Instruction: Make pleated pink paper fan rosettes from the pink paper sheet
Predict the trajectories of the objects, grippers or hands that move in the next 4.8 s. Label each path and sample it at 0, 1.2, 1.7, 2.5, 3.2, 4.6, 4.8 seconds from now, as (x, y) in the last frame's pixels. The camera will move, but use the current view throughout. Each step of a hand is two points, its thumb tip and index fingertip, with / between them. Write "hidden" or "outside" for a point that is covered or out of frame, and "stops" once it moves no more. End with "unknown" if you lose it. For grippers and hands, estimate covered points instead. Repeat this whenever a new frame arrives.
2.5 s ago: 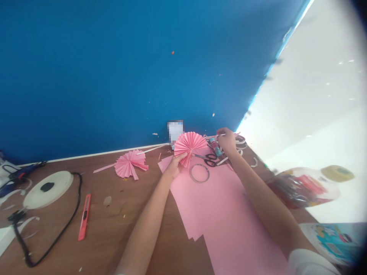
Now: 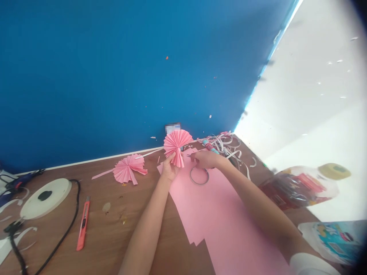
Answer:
pink pleated paper fan: (177, 144) (174, 143) (177, 143) (177, 144) (183, 146) (173, 144) (169, 144)
thin tape roll ring: (199, 175) (191, 168) (188, 164) (185, 165) (193, 170) (191, 166) (192, 166)
left hand: (175, 153)/(179, 151) (173, 149)/(180, 147) (176, 151)/(181, 148) (174, 151)/(181, 150) (178, 152)/(185, 151) (171, 150)/(178, 151) (168, 150)/(175, 150)
right hand: (199, 166)/(193, 162) (196, 163)/(190, 160) (196, 160)/(188, 154) (194, 161)/(196, 162) (188, 170)/(196, 173) (188, 168)/(188, 169) (193, 173)/(189, 171)

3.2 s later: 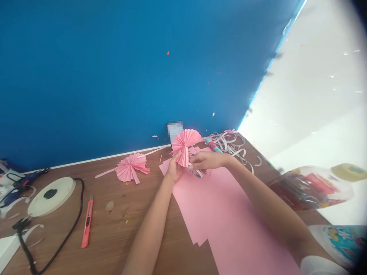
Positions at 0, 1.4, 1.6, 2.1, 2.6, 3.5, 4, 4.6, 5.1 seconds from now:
pink pleated paper fan: (185, 144) (175, 143) (171, 143) (183, 145) (172, 144) (178, 143) (182, 144) (183, 145) (186, 147)
white tape strip: hidden (186, 163) (187, 164) (187, 158) (185, 159) (186, 149) hidden hidden hidden
left hand: (180, 151)/(187, 150) (173, 149)/(180, 150) (170, 149)/(177, 149) (179, 151)/(186, 151) (170, 149)/(177, 149) (175, 150)/(183, 153) (178, 150)/(186, 149) (180, 150)/(187, 148) (182, 153)/(190, 150)
right hand: (191, 169)/(199, 173) (191, 167)/(191, 169) (196, 172)/(192, 170) (193, 166)/(196, 169) (194, 166)/(187, 161) (191, 147)/(187, 146) (192, 152)/(188, 151) (192, 148)/(187, 146) (194, 147)/(191, 147)

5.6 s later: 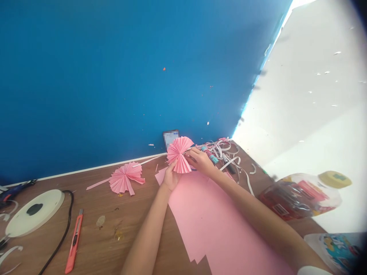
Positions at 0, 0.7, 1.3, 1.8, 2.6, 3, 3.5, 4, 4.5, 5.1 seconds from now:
pink pleated paper fan: (180, 154) (181, 153) (175, 152) (174, 152) (169, 152) (165, 152) (166, 152) (170, 152) (171, 152) (177, 152)
white tape strip: hidden hidden hidden hidden (183, 158) (179, 157) (181, 154) (188, 140) (189, 147) (189, 154)
left hand: (177, 160)/(183, 156) (178, 161)/(182, 156) (173, 158)/(178, 155) (173, 158)/(177, 157) (168, 158)/(173, 156) (164, 158)/(170, 158) (165, 158)/(171, 157) (174, 160)/(175, 156) (179, 163)/(177, 153) (182, 164)/(179, 153)
right hand: (187, 158)/(185, 158) (188, 157)/(187, 158) (187, 158)/(184, 158) (189, 157)/(184, 158) (187, 161)/(188, 160) (186, 160)/(185, 150) (187, 157)/(189, 157) (193, 145)/(194, 146) (185, 157)/(191, 150) (183, 159)/(189, 153)

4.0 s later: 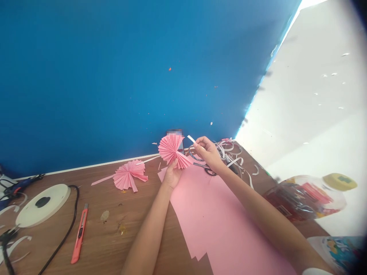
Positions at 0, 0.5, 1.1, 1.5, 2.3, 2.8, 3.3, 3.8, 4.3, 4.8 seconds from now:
pink pleated paper fan: (173, 150) (175, 151) (181, 152) (181, 151) (181, 153) (188, 156) (191, 155) (196, 161) (185, 160) (185, 160)
white tape strip: (192, 140) (192, 146) (193, 153) (192, 154) (193, 153) (197, 153) (199, 152) (199, 141) (186, 161) (186, 161)
left hand: (177, 159)/(178, 155) (183, 162)/(181, 152) (185, 163)/(182, 152) (186, 163)/(180, 151) (185, 161)/(171, 147) (184, 161)/(182, 160) stops
right hand: (196, 144)/(198, 145) (189, 156)/(194, 149) (187, 158)/(192, 152) (187, 157)/(192, 153) (194, 161)/(195, 155) (200, 158)/(197, 152) (202, 155)/(198, 150) (206, 145)/(206, 146) (194, 162)/(193, 164) (194, 163)/(193, 164)

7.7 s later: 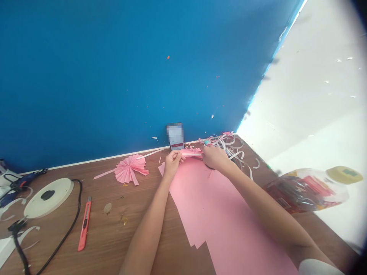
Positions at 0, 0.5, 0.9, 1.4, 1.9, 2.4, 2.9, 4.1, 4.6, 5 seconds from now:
pink pleated paper fan: (190, 154) (192, 153) (192, 153) (193, 154) (193, 153) (193, 152) (192, 151) (190, 159) (192, 169) (193, 170)
left hand: (181, 153)/(182, 154) (181, 153)/(182, 154) (181, 153)/(182, 154) (181, 153)/(182, 154) (181, 153)/(182, 154) (181, 153)/(183, 154) (192, 160)/(188, 160) (190, 155)/(188, 150) (186, 157)/(184, 148) (188, 158)/(186, 148)

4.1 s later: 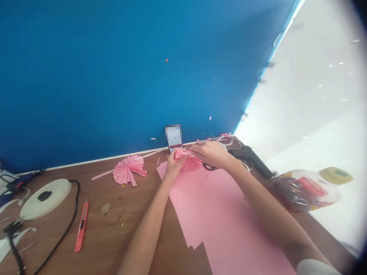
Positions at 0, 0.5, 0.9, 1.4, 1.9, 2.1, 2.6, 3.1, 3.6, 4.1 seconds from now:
pink pleated paper fan: (188, 160) (190, 170) (190, 171) (188, 169) (187, 166) (186, 165) (186, 168) (186, 169) (187, 169) (188, 171)
left hand: (188, 156)/(186, 151) (184, 158)/(183, 149) (186, 159)/(184, 149) (181, 156)/(179, 149) (180, 155)/(178, 150) (179, 154)/(178, 151) (180, 155)/(179, 150) (180, 155)/(179, 150) (182, 156)/(180, 149) (185, 157)/(186, 150)
right hand: (195, 150)/(190, 149) (194, 150)/(190, 151) (193, 151)/(191, 151) (193, 153)/(193, 153) (193, 156)/(194, 156) (193, 157)/(195, 158) (192, 156)/(195, 155) (190, 161)/(198, 158) (189, 159)/(192, 158) (191, 158)/(193, 156)

